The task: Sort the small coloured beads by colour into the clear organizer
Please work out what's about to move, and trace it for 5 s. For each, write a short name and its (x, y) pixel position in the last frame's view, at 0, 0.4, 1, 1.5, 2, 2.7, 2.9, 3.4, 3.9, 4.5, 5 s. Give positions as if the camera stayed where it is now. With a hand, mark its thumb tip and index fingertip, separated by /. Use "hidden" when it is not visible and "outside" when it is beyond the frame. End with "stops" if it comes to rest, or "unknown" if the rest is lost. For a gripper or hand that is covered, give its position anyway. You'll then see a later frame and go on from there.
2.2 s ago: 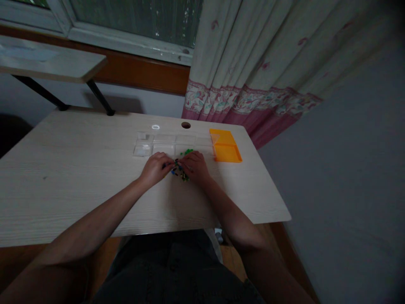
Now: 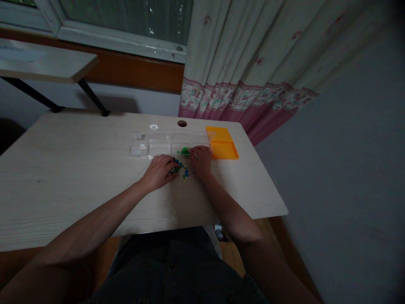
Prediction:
left hand: (177, 173)/(178, 167) (171, 172)/(174, 168) (173, 173)/(174, 170) (174, 172)/(175, 171) (172, 169)/(173, 168) (169, 160)/(168, 160) (170, 161)/(168, 159) (168, 159)/(169, 157) (167, 170)/(170, 169) (166, 168)/(167, 167) (170, 177)/(168, 171)
right hand: (190, 150)/(189, 151) (190, 151)/(189, 151) (189, 151)/(188, 152) (188, 152)/(186, 153) (187, 153)/(186, 154) (177, 160)/(176, 160) (172, 165)/(171, 161) (177, 160)/(177, 159) (192, 149)/(193, 149) stops

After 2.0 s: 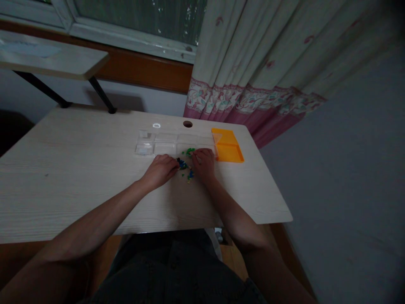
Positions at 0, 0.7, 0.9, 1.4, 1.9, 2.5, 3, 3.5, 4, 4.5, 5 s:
left hand: (177, 170)/(177, 168) (174, 160)/(173, 160) (175, 161)/(173, 159) (173, 159)/(174, 157) (172, 170)/(174, 169) (170, 168)/(171, 167) (174, 177)/(172, 171) (170, 174)/(172, 169) (172, 173)/(172, 169) (172, 173)/(170, 169) (176, 174)/(175, 170)
right hand: (192, 154)/(191, 154) (182, 160)/(181, 160) (177, 165)/(176, 161) (182, 160)/(182, 159) (197, 150)/(198, 150) stops

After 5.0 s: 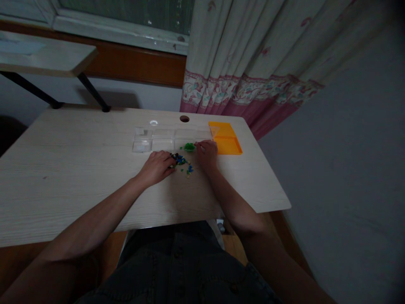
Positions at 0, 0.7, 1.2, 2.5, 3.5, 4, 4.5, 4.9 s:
left hand: (175, 169)/(174, 166) (174, 168)/(171, 166) (175, 166)/(172, 166) (169, 156)/(170, 161) (176, 166)/(175, 164) (174, 157)/(173, 160) (173, 156)/(173, 161) (174, 157)/(177, 158)
right hand: (196, 143)/(195, 146) (196, 143)/(195, 146) (181, 157)/(181, 156) (195, 145)/(194, 146) (193, 146)/(192, 147) (179, 158)/(177, 155) (176, 160)/(173, 157) (182, 154)/(180, 153)

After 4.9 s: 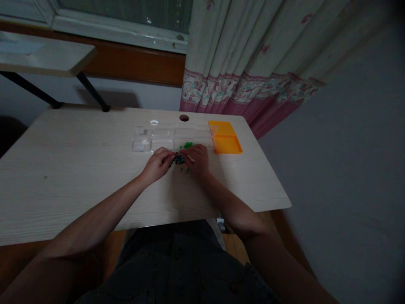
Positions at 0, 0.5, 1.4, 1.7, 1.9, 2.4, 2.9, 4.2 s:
left hand: (174, 157)/(176, 157) (173, 158)/(176, 156) (181, 169)/(181, 168) (179, 169)/(179, 164) (179, 167)/(177, 165) (179, 167)/(178, 163) (180, 165)/(177, 165) (172, 154)/(171, 159)
right hand: (182, 153)/(180, 152) (194, 144)/(193, 145) (193, 144)/(191, 145) (191, 145)/(189, 147) (190, 145)/(189, 147) (189, 146)/(187, 147) (189, 146)/(187, 148) (193, 143)/(193, 145)

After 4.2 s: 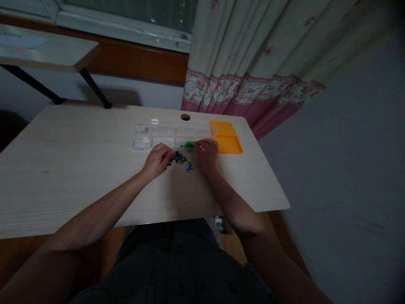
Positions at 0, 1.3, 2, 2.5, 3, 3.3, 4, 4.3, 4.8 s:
left hand: (173, 152)/(172, 157) (180, 166)/(180, 163) (174, 153)/(173, 157) (175, 154)/(174, 159) (175, 155)/(175, 157) (177, 159)/(180, 156) (180, 165)/(181, 162) (179, 165)/(178, 163) (177, 158)/(175, 160)
right hand: (194, 143)/(194, 144) (194, 143)/(192, 144) (177, 158)/(175, 154) (177, 157)/(176, 156) (196, 142)/(195, 144) (196, 142)/(194, 144) (194, 143)/(192, 144) (193, 143)/(192, 145) (188, 148)/(186, 148)

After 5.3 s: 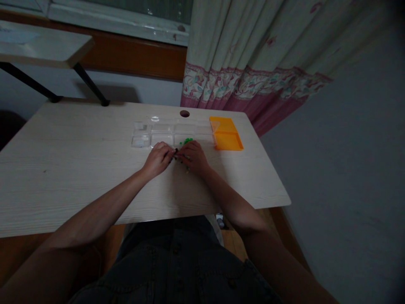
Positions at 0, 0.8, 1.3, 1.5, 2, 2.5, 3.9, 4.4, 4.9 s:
left hand: (174, 151)/(173, 157) (174, 155)/(177, 153) (177, 161)/(180, 158) (177, 160)/(179, 157) (174, 158)/(177, 155) (176, 159)/(177, 156) (176, 154)/(174, 156) stops
right hand: (176, 156)/(176, 155) (195, 139)/(193, 141) (194, 140)/(192, 142) (193, 140)/(192, 142) (193, 140)/(191, 143) (192, 141)/(191, 143) (181, 151)/(180, 149) (176, 158)/(175, 155) (176, 156)/(174, 155)

